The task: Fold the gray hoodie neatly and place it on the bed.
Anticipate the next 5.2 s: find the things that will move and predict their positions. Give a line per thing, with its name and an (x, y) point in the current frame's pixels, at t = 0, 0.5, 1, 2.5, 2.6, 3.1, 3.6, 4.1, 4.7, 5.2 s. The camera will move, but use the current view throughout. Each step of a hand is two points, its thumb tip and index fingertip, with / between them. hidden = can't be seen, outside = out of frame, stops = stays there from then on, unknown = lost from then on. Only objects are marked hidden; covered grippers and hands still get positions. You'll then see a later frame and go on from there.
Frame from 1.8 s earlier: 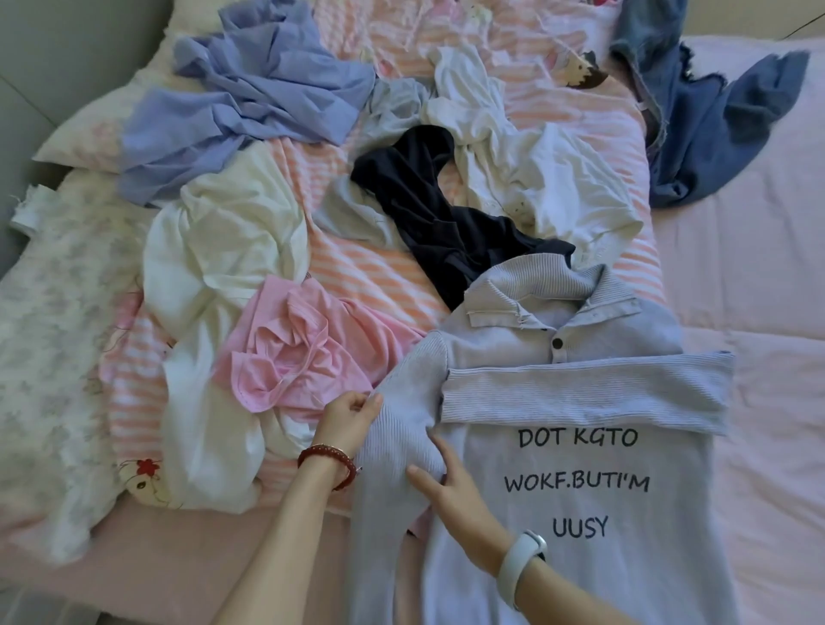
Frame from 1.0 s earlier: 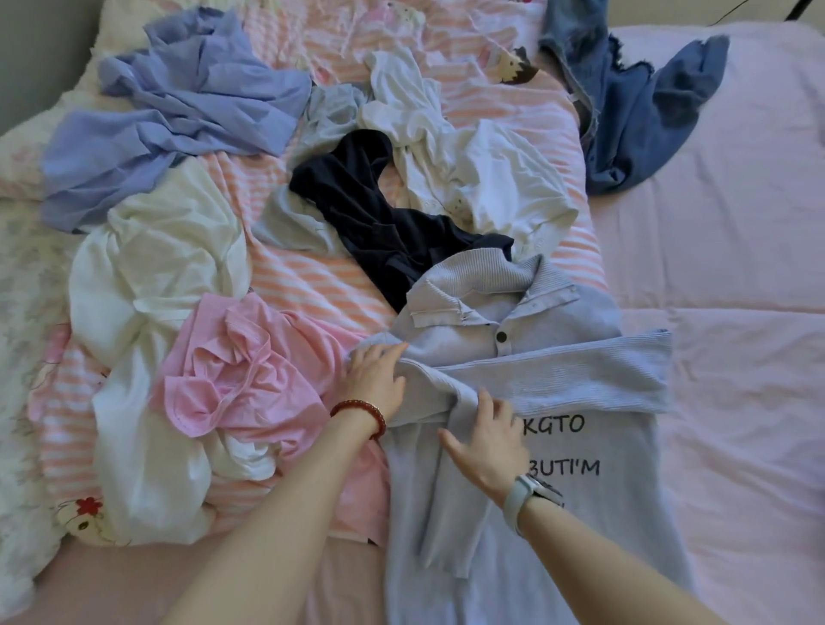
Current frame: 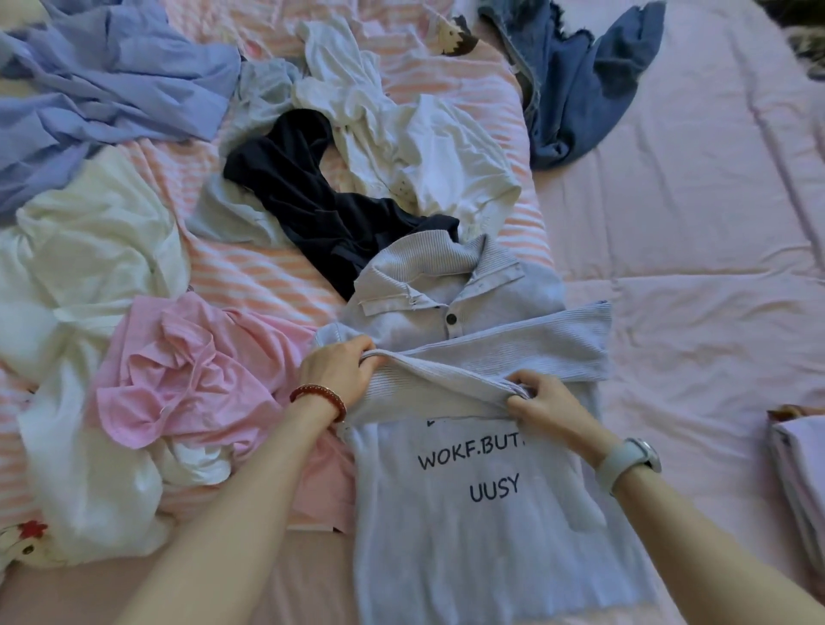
gray collared hoodie with black lettering: (474, 425) (475, 417) (481, 405) (477, 380) (476, 383) (494, 431) (494, 481) (497, 491) (500, 504) outside
left hand: (380, 345)/(372, 351) (428, 392)/(443, 357) (461, 337)/(457, 346) (383, 267)/(365, 260) (384, 273)/(371, 281) (399, 376)/(392, 369) (396, 573)/(392, 549) (426, 446)/(406, 394) (410, 484)/(400, 460) outside
right hand: (505, 401)/(499, 400) (509, 447)/(523, 370) (586, 383)/(576, 376) (503, 256)/(525, 267) (509, 260)/(526, 267) (556, 360)/(554, 357) (589, 507)/(536, 489) (536, 421)/(523, 381) (574, 451)/(574, 430) outside

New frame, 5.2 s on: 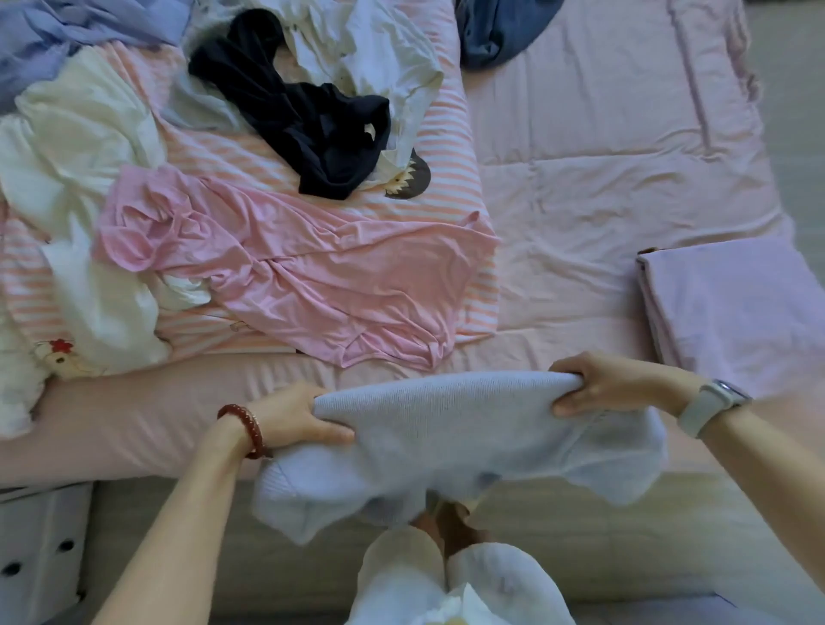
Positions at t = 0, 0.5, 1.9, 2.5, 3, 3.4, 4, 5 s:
gray collared hoodie with black lettering: (458, 432) (456, 373) (444, 346) (445, 345) (457, 337) (390, 340) (379, 341) (382, 348)
left hand: (352, 442)/(348, 432) (385, 352)/(376, 346) (396, 348)/(381, 318) (452, 372)/(443, 339) (427, 347)/(434, 339) (345, 326)/(356, 323) (369, 341)/(364, 334) (363, 350)/(344, 322)
right hand: (553, 413)/(558, 400) (526, 328)/(528, 320) (490, 342)/(489, 314) (533, 342)/(541, 344) (500, 339)/(515, 320) (410, 340)/(400, 327) (408, 349)/(392, 322) (394, 361)/(383, 334)

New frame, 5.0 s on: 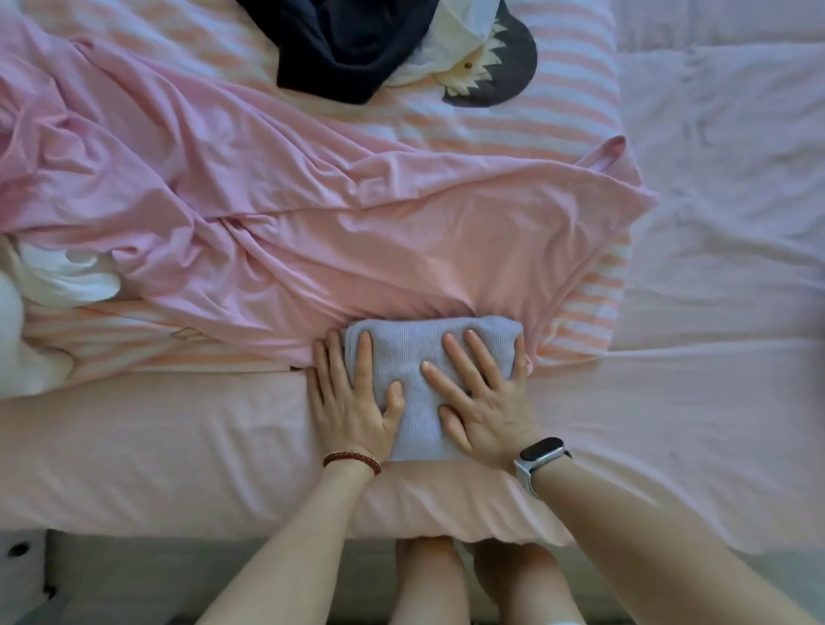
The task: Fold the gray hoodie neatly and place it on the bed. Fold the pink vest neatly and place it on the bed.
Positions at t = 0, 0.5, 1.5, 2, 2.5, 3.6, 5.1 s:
gray collared hoodie with black lettering: (428, 384) (428, 394) outside outside outside outside outside
pink sleeveless vest: (277, 219) (277, 219) (277, 219) (277, 219) (277, 219) (277, 219) (247, 213)
left hand: (392, 375)/(359, 327) (393, 381)/(335, 360) outside outside outside unknown
right hand: (442, 396)/(425, 352) (485, 405)/(515, 347) outside outside outside unknown

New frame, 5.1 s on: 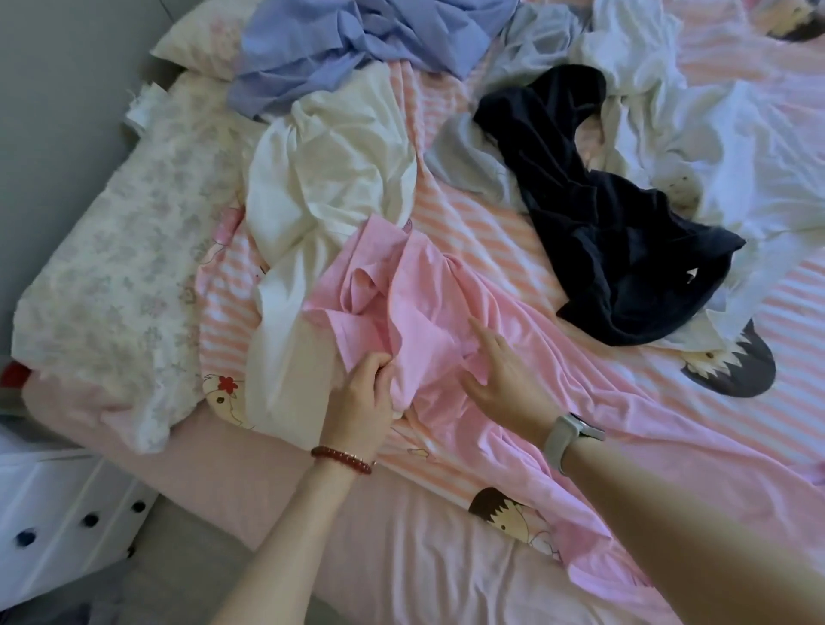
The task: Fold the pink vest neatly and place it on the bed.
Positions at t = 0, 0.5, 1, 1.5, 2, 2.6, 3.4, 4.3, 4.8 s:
pink sleeveless vest: (470, 361) (520, 402) (465, 397) (438, 388) (446, 380) (582, 391) hidden outside hidden
left hand: (384, 362)/(388, 365) (413, 473)/(412, 445) (563, 395)/(561, 386) (696, 501)/(680, 469) (822, 505)/(792, 502) outside unknown
right hand: (460, 365)/(468, 313) (529, 494)/(521, 453) (692, 455)/(696, 436) (746, 601)/(753, 588) (685, 619)/(686, 605) outside unknown

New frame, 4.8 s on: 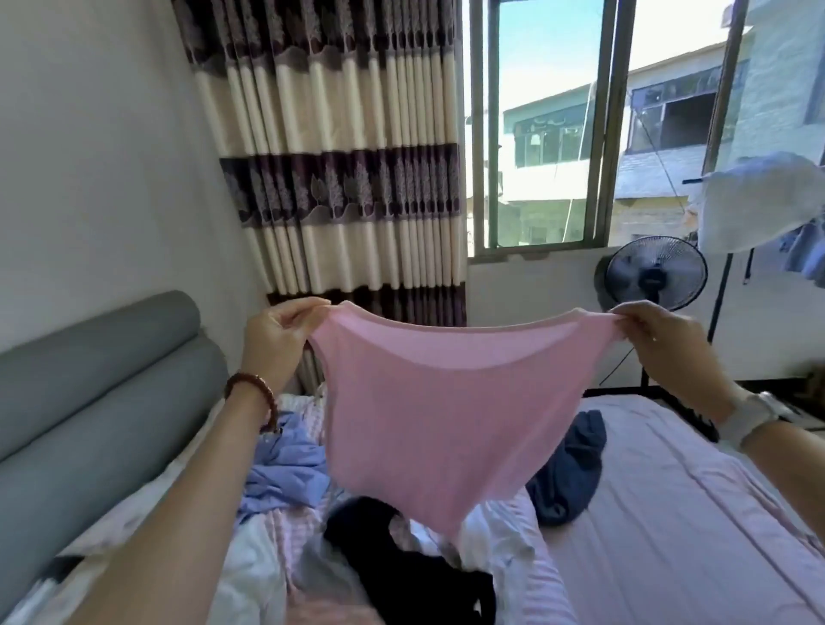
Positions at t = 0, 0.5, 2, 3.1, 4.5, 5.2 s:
pink sleeveless vest: (451, 412) outside outside outside outside outside
left hand: (328, 311)/(332, 302) outside outside outside outside outside
right hand: (623, 319)/(614, 314) outside outside/(552, 620) outside outside outside

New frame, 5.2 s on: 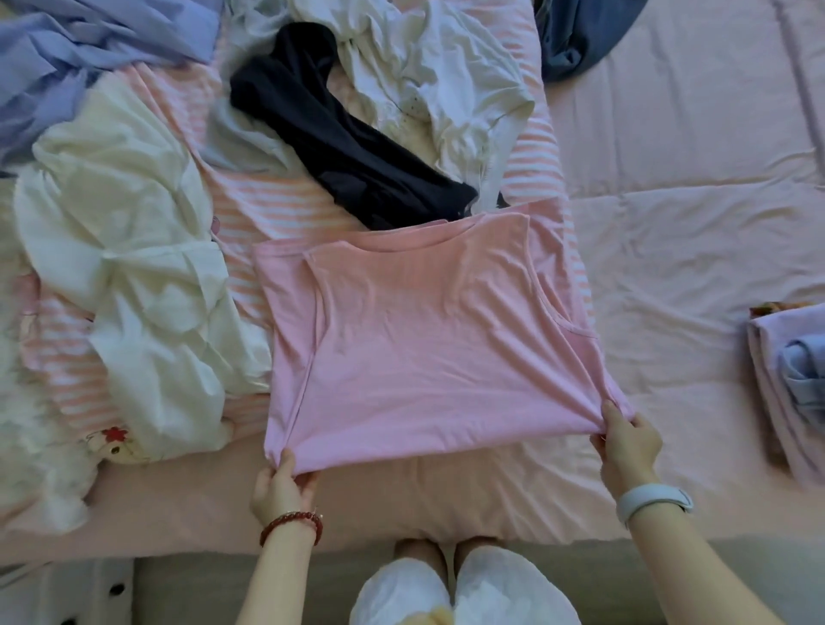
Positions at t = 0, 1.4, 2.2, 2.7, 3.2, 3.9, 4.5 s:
pink sleeveless vest: (432, 348) (420, 290) (341, 289) (335, 310) (326, 276) (336, 304) (350, 303)
left hand: (292, 451)/(289, 454) (416, 329)/(404, 286) (259, 340)/(295, 321) (296, 309)/(280, 303) (393, 249)/(388, 232) (274, 307)/(254, 296) (298, 291)/(275, 266)
right hand: (606, 400)/(604, 402) (552, 276)/(570, 294) (304, 339)/(300, 311) (377, 281)/(362, 258) (468, 175)/(448, 169) (372, 306)/(367, 273) (405, 299)/(400, 272)

